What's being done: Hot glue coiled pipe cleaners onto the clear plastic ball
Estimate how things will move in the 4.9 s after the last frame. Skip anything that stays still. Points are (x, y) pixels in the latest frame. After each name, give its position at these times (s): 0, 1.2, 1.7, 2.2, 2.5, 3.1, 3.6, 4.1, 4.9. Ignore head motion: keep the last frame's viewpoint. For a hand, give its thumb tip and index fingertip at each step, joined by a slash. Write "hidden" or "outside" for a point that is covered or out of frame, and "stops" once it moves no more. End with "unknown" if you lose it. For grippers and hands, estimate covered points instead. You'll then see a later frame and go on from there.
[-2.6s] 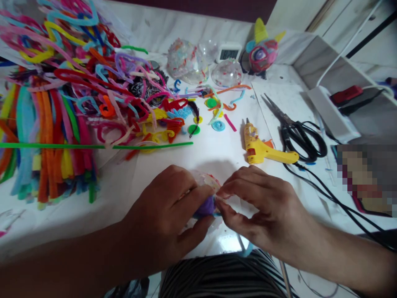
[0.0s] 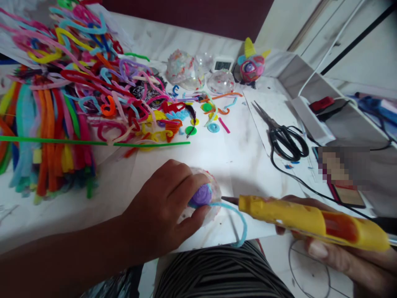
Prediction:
yellow hot glue gun: (310, 222) (292, 213) (293, 221) (289, 213) (289, 212) (290, 217) (287, 206) (284, 194) (285, 219)
light blue pipe cleaner: (239, 214) (237, 211) (243, 223) (239, 211) (238, 210) (244, 222) (238, 211) (239, 211) (244, 221)
right hand: (305, 251)/(283, 223) (292, 241)/(277, 209) (292, 247)/(278, 207) (289, 244)/(277, 208) (289, 244)/(277, 208) (287, 244)/(276, 204) unknown

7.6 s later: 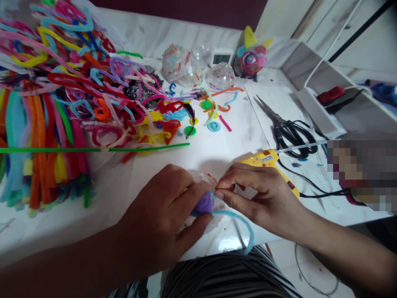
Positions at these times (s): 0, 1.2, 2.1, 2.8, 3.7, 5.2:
light blue pipe cleaner: (244, 220) (249, 239) (234, 194) (225, 188) (227, 188) hidden
left hand: (205, 207)/(214, 188) (206, 209)/(212, 189) (203, 208)/(212, 191) (203, 208)/(210, 192) (203, 210)/(207, 194) (205, 209)/(212, 193)
right hand: (219, 195)/(219, 197) (224, 201)/(220, 206) (226, 199)/(224, 205) (219, 193)/(217, 204) (222, 199)/(218, 204) (222, 207)/(224, 212)

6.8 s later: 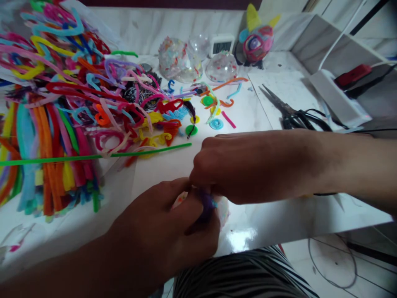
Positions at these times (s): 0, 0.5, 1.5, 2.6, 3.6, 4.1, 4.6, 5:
yellow hot glue gun: (281, 159) (281, 159) (281, 159) (281, 159) (281, 159) (281, 159) (281, 159) (269, 160)
clear plastic ball with purple coil: (208, 207) (204, 219) (197, 215) (198, 215) (187, 205) (191, 199) (195, 193) (194, 192)
light blue pipe cleaner: (213, 203) (213, 206) (283, 233) (274, 201) (228, 185) (234, 184) (242, 182) (243, 184)
left hand: (210, 207)/(214, 217) (212, 233)/(203, 202) (200, 224)/(200, 195) (192, 221)/(200, 192) (188, 201)/(183, 180) unknown
right hand: (208, 192)/(231, 203) (220, 186)/(216, 194) (221, 208)/(215, 211) (218, 197)/(214, 199) unknown

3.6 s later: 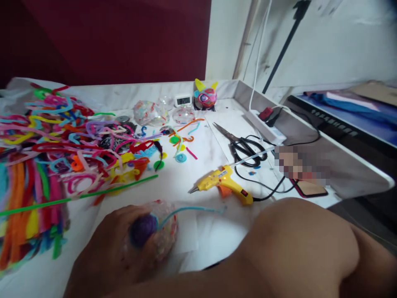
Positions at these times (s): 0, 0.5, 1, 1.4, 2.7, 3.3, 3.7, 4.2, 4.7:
yellow hot glue gun: (222, 178) (222, 178) (222, 178) (224, 180) hidden (239, 196) (236, 197) (238, 203) (238, 203)
clear plastic ball with purple coil: (151, 232) (152, 225) (154, 218) (154, 218) (171, 203) (171, 202) stops
light blue pipe cleaner: (189, 208) (190, 205) (192, 202) (193, 203) (205, 203) (210, 210) (209, 210) (210, 214) (210, 209)

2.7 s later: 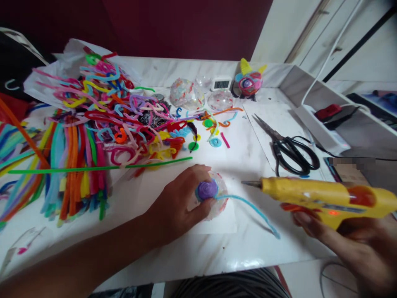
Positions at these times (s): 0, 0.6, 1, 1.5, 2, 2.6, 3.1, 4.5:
yellow hot glue gun: hidden (295, 206) (291, 207) (290, 213) (290, 213) (290, 212) (290, 219) hidden
light blue pipe cleaner: (251, 204) (259, 214) (260, 215) (261, 219) (260, 213) (260, 217) (261, 222) (260, 221)

